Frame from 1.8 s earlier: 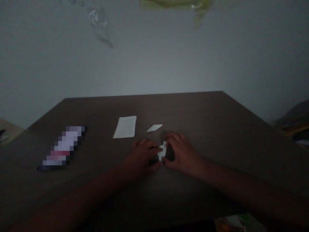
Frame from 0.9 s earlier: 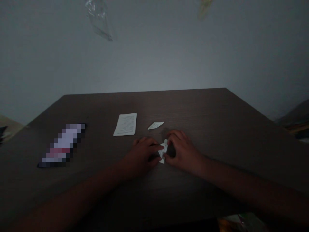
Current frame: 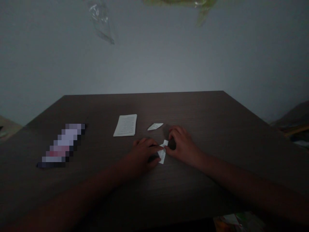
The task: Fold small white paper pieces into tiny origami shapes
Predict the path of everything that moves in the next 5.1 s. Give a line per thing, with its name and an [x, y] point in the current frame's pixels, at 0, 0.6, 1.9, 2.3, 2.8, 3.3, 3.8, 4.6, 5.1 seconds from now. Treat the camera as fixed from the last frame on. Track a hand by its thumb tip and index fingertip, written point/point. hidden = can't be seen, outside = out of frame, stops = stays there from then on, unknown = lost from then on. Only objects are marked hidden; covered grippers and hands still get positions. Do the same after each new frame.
left hand: [157, 159]/[164, 151] [157, 160]/[163, 151] [157, 161]/[164, 152] [155, 160]/[163, 151] [158, 161]/[165, 151] [157, 161]/[164, 151] [156, 160]/[164, 151] [157, 157]/[158, 149] [156, 152]/[159, 150]
right hand: [166, 146]/[168, 141] [162, 158]/[164, 149] [162, 160]/[166, 151] [168, 139]/[172, 134] [164, 162]/[163, 150] [167, 145]/[170, 139] [165, 145]/[162, 137] [165, 153]/[165, 147] [163, 153]/[163, 149]

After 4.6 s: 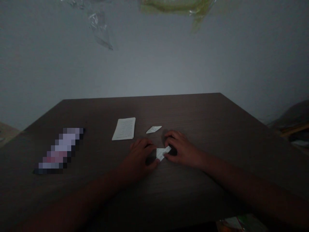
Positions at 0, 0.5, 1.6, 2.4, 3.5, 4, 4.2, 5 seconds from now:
left hand: [156, 160]/[157, 152] [155, 155]/[158, 153] [153, 158]/[158, 155] [151, 155]/[156, 157] [144, 153]/[152, 151] [152, 160]/[160, 149] [148, 157]/[158, 150] [151, 155]/[157, 152]
right hand: [163, 156]/[164, 150] [162, 156]/[162, 152] [163, 153]/[164, 154] [162, 155]/[161, 155] [170, 152]/[167, 155] [168, 151]/[166, 154] [164, 158]/[164, 156] [165, 151]/[162, 154]

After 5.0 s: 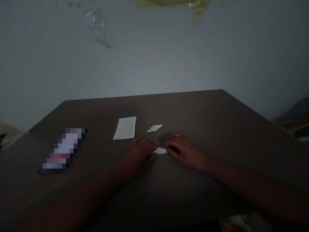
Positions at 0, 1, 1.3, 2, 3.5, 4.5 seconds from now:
left hand: [153, 154]/[158, 151] [148, 149]/[150, 148] [149, 149]/[151, 148] [149, 148]/[153, 148] [148, 151]/[157, 149] [153, 153]/[164, 154]

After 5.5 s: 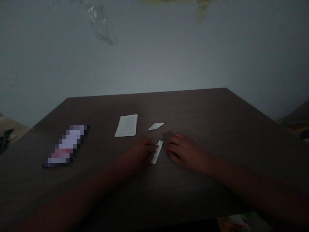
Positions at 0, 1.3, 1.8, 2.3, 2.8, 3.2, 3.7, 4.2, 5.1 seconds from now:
folded white printed paper: [157, 151] [160, 153] [163, 152] [165, 151] [163, 152] stops
left hand: [153, 151]/[159, 150] [157, 150]/[159, 154] [157, 156]/[163, 154] [157, 155]/[163, 156] [158, 155]/[164, 151] [157, 155]/[163, 153] [155, 157]/[160, 162] [156, 164]/[163, 164] [152, 170]/[165, 164]
right hand: [168, 152]/[166, 154] [167, 171]/[167, 174] [167, 153]/[165, 151] [167, 153]/[166, 152] [166, 152]/[165, 155] [168, 158]/[167, 160] [166, 158]/[166, 162] [166, 160]/[166, 162] [167, 161]/[166, 162]

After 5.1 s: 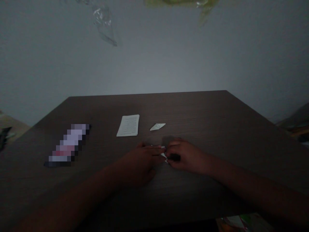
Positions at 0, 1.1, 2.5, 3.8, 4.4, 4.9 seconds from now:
left hand: [152, 170]/[166, 164] [159, 161]/[166, 163] [156, 157]/[159, 157] [158, 161]/[165, 162] [159, 164]/[165, 163] [161, 167]/[167, 163]
right hand: [167, 161]/[167, 162] [170, 145]/[161, 142] [166, 154]/[160, 150] [164, 152]/[165, 152] [165, 148]/[165, 149] [166, 151]/[166, 150]

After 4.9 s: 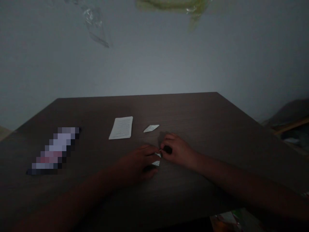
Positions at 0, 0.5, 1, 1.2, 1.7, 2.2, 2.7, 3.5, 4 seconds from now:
folded white printed paper: [158, 158] [159, 158] [161, 160] [157, 156] [156, 147] [158, 147] [157, 148] [162, 152] [161, 151]
left hand: [155, 169]/[161, 165] [154, 169]/[162, 165] [153, 168]/[160, 157] [150, 160]/[155, 155] [149, 151]/[150, 155] [152, 156]/[157, 153] [153, 153]/[156, 146] [151, 154]/[161, 149] [151, 153]/[157, 147]
right hand: [160, 153]/[160, 152] [162, 148]/[162, 150] [163, 147]/[162, 149] [159, 158]/[159, 155] [158, 159]/[160, 150] [156, 152]/[155, 148] [156, 151]/[154, 146] [155, 154]/[156, 146] [156, 149]/[156, 146]

